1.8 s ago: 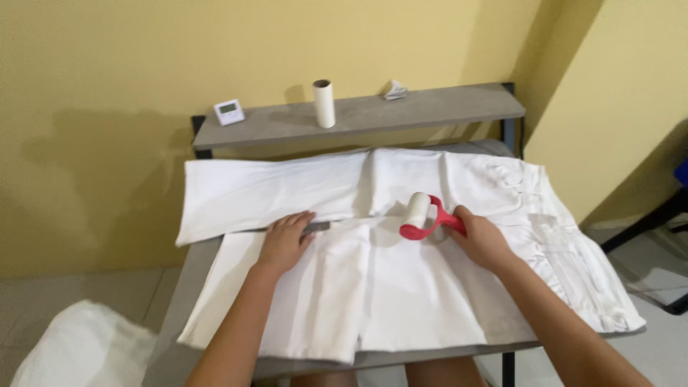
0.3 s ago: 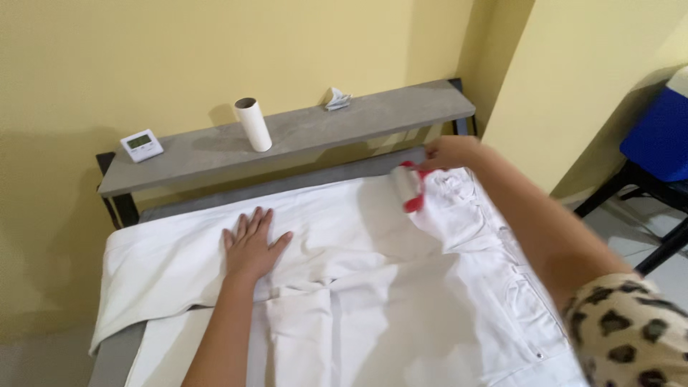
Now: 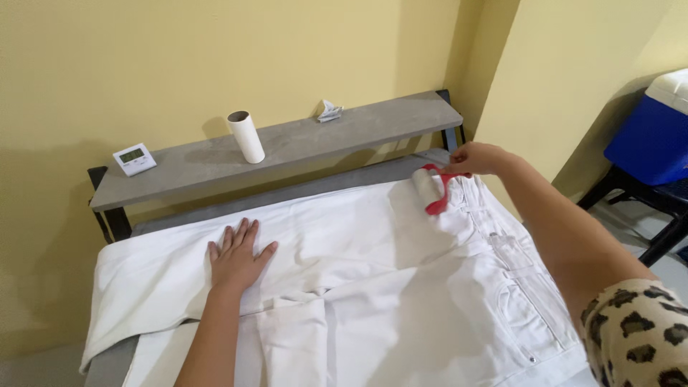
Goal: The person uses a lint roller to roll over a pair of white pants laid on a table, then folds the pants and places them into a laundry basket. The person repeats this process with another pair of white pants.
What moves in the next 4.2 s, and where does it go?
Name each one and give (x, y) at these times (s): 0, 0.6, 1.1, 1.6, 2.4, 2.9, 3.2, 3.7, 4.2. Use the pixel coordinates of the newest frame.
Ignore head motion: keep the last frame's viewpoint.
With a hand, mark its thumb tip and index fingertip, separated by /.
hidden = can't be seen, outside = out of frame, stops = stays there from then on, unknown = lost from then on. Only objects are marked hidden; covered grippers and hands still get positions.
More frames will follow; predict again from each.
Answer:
red lint roller: (436, 187) (314, 221) (472, 196) (399, 233) (369, 238) (197, 291) (202, 285) (330, 228) (198, 246)
left hand: (276, 245)/(255, 221) (269, 244)/(253, 222) (271, 247)/(254, 225) (278, 264)/(262, 237) (207, 281)/(192, 262) (146, 308)/(147, 291) (134, 312)/(144, 294) (140, 314)/(163, 281) (153, 316)/(157, 283)
right hand: (442, 174)/(462, 176) (319, 210)/(338, 209) (477, 181)/(502, 181) (405, 218)/(423, 220) (376, 225)/(389, 227) (203, 277)/(228, 267) (207, 271)/(230, 259) (336, 216)/(358, 214) (204, 236)/(226, 232)

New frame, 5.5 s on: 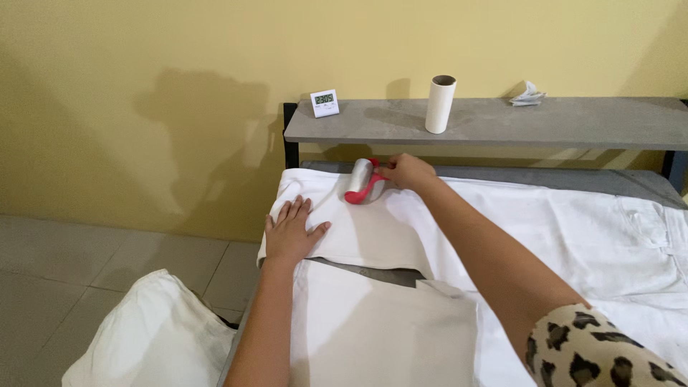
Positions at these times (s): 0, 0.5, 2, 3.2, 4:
red lint roller: (365, 180) (474, 196) (468, 185) (423, 214) (338, 258)
white pants: (478, 285) (478, 285) (492, 292) (488, 304) (484, 304)
left hand: (328, 225)/(307, 200) (332, 236)/(310, 207) (431, 293)/(425, 282) (352, 277)/(319, 251) (312, 261)/(313, 254)
right hand: (377, 173)/(391, 176) (482, 182)/(505, 193) (485, 200)/(492, 184) (449, 212)/(442, 203) (358, 257)/(356, 249)

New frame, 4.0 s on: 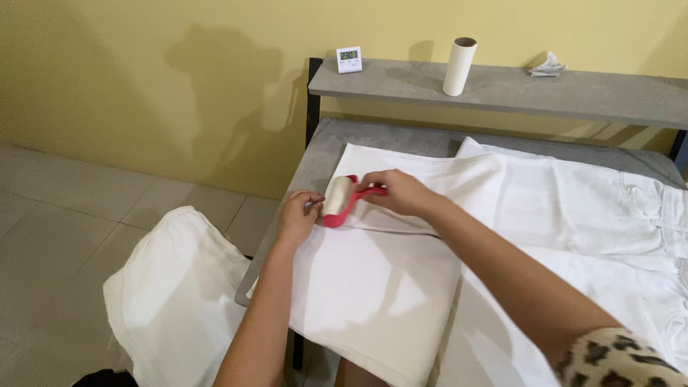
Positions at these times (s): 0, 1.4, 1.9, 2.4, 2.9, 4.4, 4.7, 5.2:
red lint roller: (344, 200) (342, 199) (458, 177) (662, 203) (638, 180) (675, 324) (587, 283) (540, 262)
white pants: (473, 253) (462, 252) (475, 251) (475, 248) (486, 250) (450, 266) (461, 273) (454, 274)
left hand: (320, 205)/(321, 200) (290, 192)/(291, 183) (324, 203)/(313, 185) (292, 170)/(285, 164) (299, 158)/(295, 143) (268, 237)/(266, 208) (273, 235)/(262, 236) (278, 228)/(264, 222)
right hand: (363, 201)/(361, 194) (360, 198)/(356, 192) (483, 181)/(477, 167) (665, 231)/(687, 241) (673, 196)/(675, 167) outside (620, 310)/(620, 289) (576, 287)/(577, 269)

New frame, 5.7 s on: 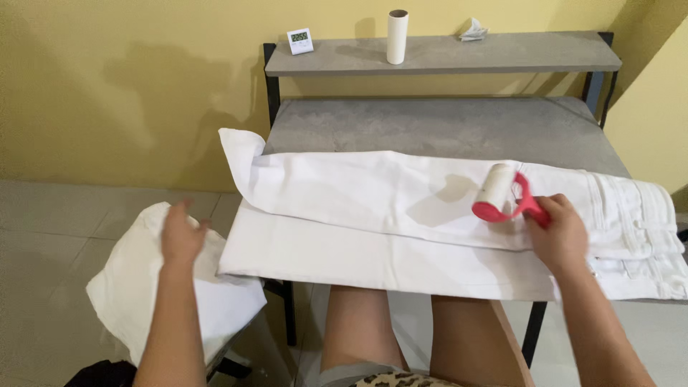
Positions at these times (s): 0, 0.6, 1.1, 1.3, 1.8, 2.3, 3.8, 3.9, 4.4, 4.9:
red lint roller: (505, 196) (600, 238) outside outside (618, 206) (420, 194) (415, 223) (387, 224) (293, 226) (463, 230)
left hand: (207, 223)/(189, 200) (219, 163)/(223, 151) (136, 151)/(142, 147) (162, 222)/(163, 218) (272, 216)/(261, 198) (294, 207)/(270, 187) (275, 210)/(268, 191) (271, 210)/(267, 192) (265, 209)/(267, 190) (271, 228)/(271, 216)
right hand: (527, 217)/(532, 202) (624, 257)/(627, 233) outside outside (634, 235)/(650, 225) (441, 197)/(432, 186) (440, 224)/(430, 214) (412, 224)/(401, 212) (314, 227)/(308, 217) (488, 231)/(483, 220)

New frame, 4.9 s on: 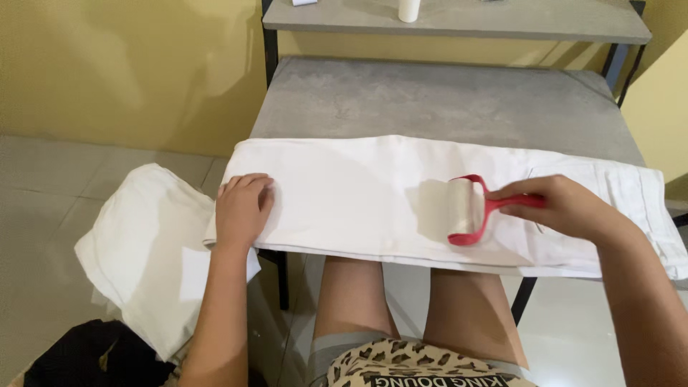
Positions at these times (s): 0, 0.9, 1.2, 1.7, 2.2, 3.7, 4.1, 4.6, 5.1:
red lint roller: (473, 209) (301, 226) (451, 221) (555, 220) (647, 245) outside (563, 166) outside (558, 158)
white pants: (430, 204) (430, 204) (430, 204) (430, 204) (430, 204) (430, 204) (430, 204) (430, 204) (441, 216)
left hand: (269, 196)/(269, 184) (254, 205)/(259, 184) (263, 201)/(258, 184) (450, 210)/(430, 171) (482, 226)/(461, 179) (518, 206)/(511, 165) (520, 206)/(515, 168) (500, 205)/(497, 164) (399, 161)/(379, 146)
right hand: (500, 211)/(496, 199) (327, 228)/(318, 215) (481, 222)/(470, 210) (580, 213)/(595, 212) (670, 235)/outside outside (586, 157)/(609, 163) outside (576, 182)/(590, 176)

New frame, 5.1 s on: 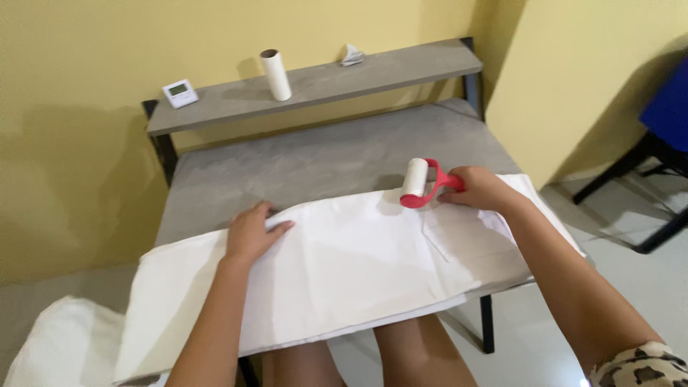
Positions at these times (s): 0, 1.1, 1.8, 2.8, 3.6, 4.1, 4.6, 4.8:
red lint roller: (425, 183) (423, 138) (251, 214) (303, 203) (193, 271) (198, 269) (351, 220) (425, 162)
white pants: (344, 263) (367, 223) (358, 222) (350, 227) (330, 223) (325, 219) (354, 214) (346, 226)
left hand: (292, 225)/(274, 214) (324, 213)/(300, 186) (164, 244)/(157, 246) (153, 250)/(148, 253) (136, 267)/(139, 279) (133, 268)/(134, 279) (147, 257)/(134, 245) (205, 231)/(196, 206)
right hand: (443, 199)/(454, 190) (434, 161)/(444, 151) (269, 209)/(262, 201) (320, 196)/(315, 189) (216, 266)/(210, 258) (221, 263)/(213, 255) (372, 215)/(362, 201) (440, 178)/(444, 165)

